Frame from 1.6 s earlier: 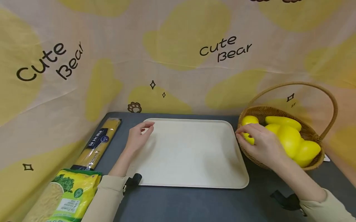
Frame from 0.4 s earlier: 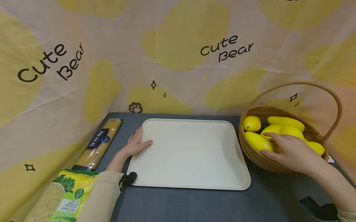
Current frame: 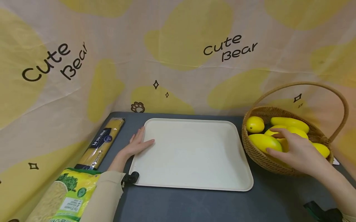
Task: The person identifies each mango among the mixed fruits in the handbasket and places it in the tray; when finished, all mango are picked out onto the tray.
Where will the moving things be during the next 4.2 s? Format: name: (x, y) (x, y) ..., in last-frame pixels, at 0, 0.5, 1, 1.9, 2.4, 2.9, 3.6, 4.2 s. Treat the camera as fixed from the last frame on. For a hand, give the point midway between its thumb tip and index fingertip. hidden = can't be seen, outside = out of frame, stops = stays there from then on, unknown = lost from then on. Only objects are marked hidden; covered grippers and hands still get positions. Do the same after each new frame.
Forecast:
yellow mango: (265, 144) (268, 134) (253, 128) (188, 146) (176, 143) (169, 138) (163, 133) (161, 133)
right hand: (267, 140) (274, 126) (266, 118) (197, 137) (183, 131) (173, 126) (166, 121) (164, 122)

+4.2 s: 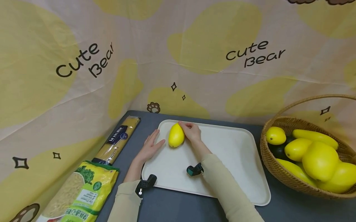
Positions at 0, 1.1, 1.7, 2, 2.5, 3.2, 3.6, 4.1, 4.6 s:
right hand: (179, 124) (180, 125) (188, 125) (199, 126) (235, 149) (308, 158) (304, 158) (304, 158) (312, 152)

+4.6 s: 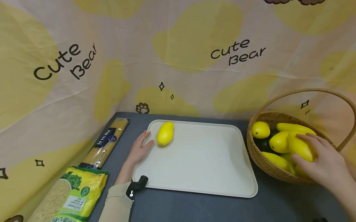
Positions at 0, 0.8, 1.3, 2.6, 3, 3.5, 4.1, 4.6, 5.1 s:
yellow mango: (301, 147) (252, 143) (217, 143) (190, 133) stops
right hand: (294, 144) (262, 135) (218, 137) (192, 131) (190, 131) (190, 131) (192, 132) (196, 133) (205, 137)

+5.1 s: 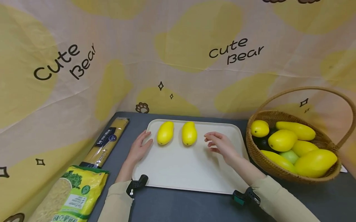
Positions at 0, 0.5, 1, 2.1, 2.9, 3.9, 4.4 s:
yellow mango: (283, 140) (283, 140) (283, 140) (281, 141) (277, 134) (229, 137) (217, 137)
right hand: (204, 136) (245, 134) (283, 133) (276, 136) (274, 132) (224, 137) (214, 137)

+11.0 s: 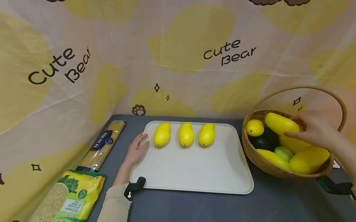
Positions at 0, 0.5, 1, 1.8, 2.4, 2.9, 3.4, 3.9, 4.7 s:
yellow mango: (284, 125) (269, 129) (237, 137) (223, 141) (222, 139) (223, 140) (223, 141) (224, 137) (224, 137)
right hand: (286, 128) (275, 130) (242, 140) (225, 143) (227, 140) (226, 141) (220, 142) (223, 137) (223, 137)

